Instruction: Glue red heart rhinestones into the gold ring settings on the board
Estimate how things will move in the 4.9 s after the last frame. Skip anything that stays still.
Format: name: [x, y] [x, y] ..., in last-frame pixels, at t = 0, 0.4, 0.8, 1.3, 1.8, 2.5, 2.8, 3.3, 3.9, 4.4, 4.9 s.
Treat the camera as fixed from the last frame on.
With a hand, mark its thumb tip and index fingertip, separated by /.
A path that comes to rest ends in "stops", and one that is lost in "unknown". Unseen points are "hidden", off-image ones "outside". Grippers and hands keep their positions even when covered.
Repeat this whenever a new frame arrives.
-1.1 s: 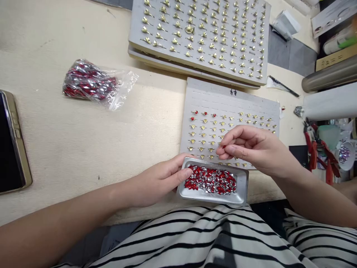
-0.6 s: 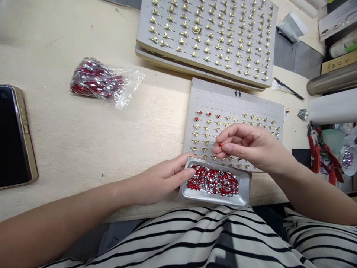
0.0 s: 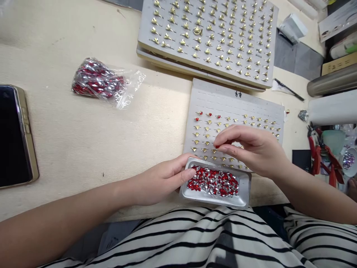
red heart rhinestone: [216, 147] [202, 125] [196, 126] stops
left hand: [199, 170]/[207, 169] [199, 169]/[202, 174] [198, 168]/[201, 174] [197, 166]/[204, 171] [197, 167]/[201, 173] [198, 167]/[200, 174] [197, 166]/[204, 169] [198, 166]/[208, 162] [197, 167]/[206, 162] [197, 166]/[206, 162] [198, 167]/[205, 166]
right hand: [217, 150]/[214, 147] [205, 126]/[200, 125] [201, 127]/[195, 127] [201, 127]/[194, 128] [204, 127]/[199, 127] [205, 128]/[199, 127] [213, 149]/[207, 144] [222, 184]/[208, 180] [222, 162]/[219, 156] [222, 164]/[223, 160] [220, 161]/[217, 157]

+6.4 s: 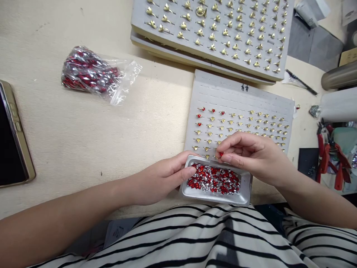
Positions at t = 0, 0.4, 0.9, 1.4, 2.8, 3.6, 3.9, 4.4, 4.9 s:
red heart rhinestone: [220, 154] [219, 155] [218, 151] [212, 143] [199, 132] stops
right hand: [219, 161]/[216, 153] [221, 159]/[217, 155] [219, 156]/[215, 150] [212, 147]/[210, 144] [205, 132]/[198, 131] [212, 136]/[205, 134] [217, 182]/[206, 172] [224, 177]/[208, 175] [226, 164]/[222, 158]

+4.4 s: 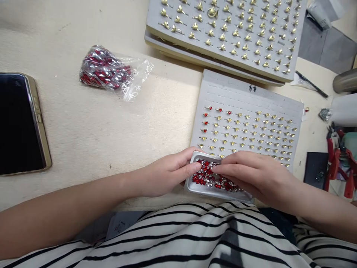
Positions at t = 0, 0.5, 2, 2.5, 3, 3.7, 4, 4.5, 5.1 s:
small metal tray of rhinestones: [220, 178] [221, 176] [221, 177] [220, 177] [221, 177] [220, 183] [217, 186] [217, 187] [222, 187]
red heart rhinestone: hidden [234, 156] [233, 151] [231, 154] [233, 153] [231, 120] [219, 118] stops
left hand: [205, 164]/[213, 161] [205, 165]/[213, 161] [204, 164]/[213, 160] [205, 165]/[214, 161] [205, 165]/[214, 160] [206, 169]/[211, 171] [208, 178]/[206, 181] [207, 180]/[210, 181] [207, 177]/[211, 179]
right hand: [229, 175]/[213, 173] [232, 162]/[228, 156] [233, 151]/[227, 149] [231, 159]/[226, 152] [232, 155]/[228, 152] [232, 120]/[227, 120] [226, 118]/[219, 119] [222, 118]/[217, 118] [226, 116]/[216, 116]

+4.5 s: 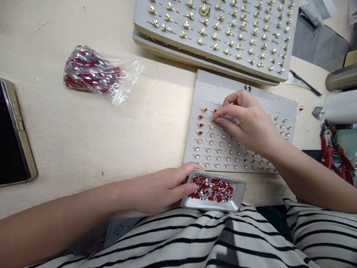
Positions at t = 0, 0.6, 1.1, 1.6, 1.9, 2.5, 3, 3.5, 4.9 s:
small metal tray of rhinestones: [214, 191] [219, 191] [220, 190] [220, 188] [220, 181] [219, 175] [218, 171] [217, 168] [217, 164]
left hand: [203, 184]/[206, 184] [203, 182]/[208, 182] [204, 180]/[211, 176] [203, 178]/[209, 174] [200, 171]/[208, 163] [200, 167]/[207, 160] [199, 165]/[207, 158] [197, 161]/[205, 153] [195, 160]/[205, 144]
right hand: [217, 119]/[212, 120] [221, 118]/[212, 118] [224, 120]/[211, 119] [224, 119]/[215, 117] [218, 120]/[215, 118] [218, 120]/[210, 121] [221, 118]/[212, 119] [219, 119]/[213, 119] [234, 161]/[227, 157]

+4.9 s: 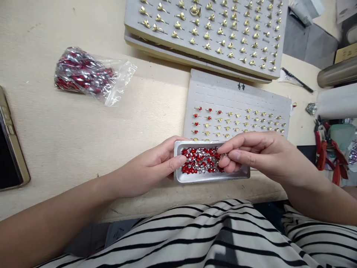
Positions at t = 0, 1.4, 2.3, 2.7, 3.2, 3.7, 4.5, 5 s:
red heart rhinestone: [226, 155] [227, 155] [232, 151] [234, 149] [236, 116] [237, 109] [230, 114] [230, 113]
left hand: [190, 158]/[200, 143] [191, 159]/[198, 148] [192, 159]/[201, 144] [192, 158]/[200, 145] [190, 158]/[199, 146] [189, 162]/[199, 148] stops
right hand: [228, 158]/[221, 154] [226, 162]/[223, 154] [232, 156]/[231, 149] [235, 149]/[233, 145] [236, 118]/[234, 117] [237, 109]/[236, 110] [232, 112]/[233, 116] [234, 112]/[233, 115]

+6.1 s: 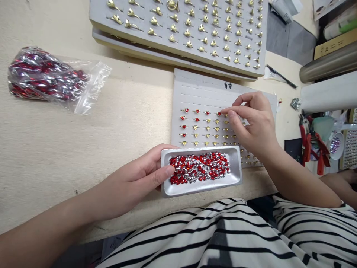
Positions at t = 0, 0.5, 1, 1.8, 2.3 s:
small metal tray of rhinestones: [201, 170] [201, 170] [201, 167] [201, 167] [202, 149]
left hand: [174, 172]/[186, 154] [176, 170]/[187, 153] [175, 167]/[186, 154] [175, 165]/[185, 151] [171, 144]/[180, 135]
right hand: [230, 112]/[219, 114] [233, 113]/[221, 112] [233, 127]/[224, 124] [222, 159]/[215, 159] [240, 141]/[233, 138]

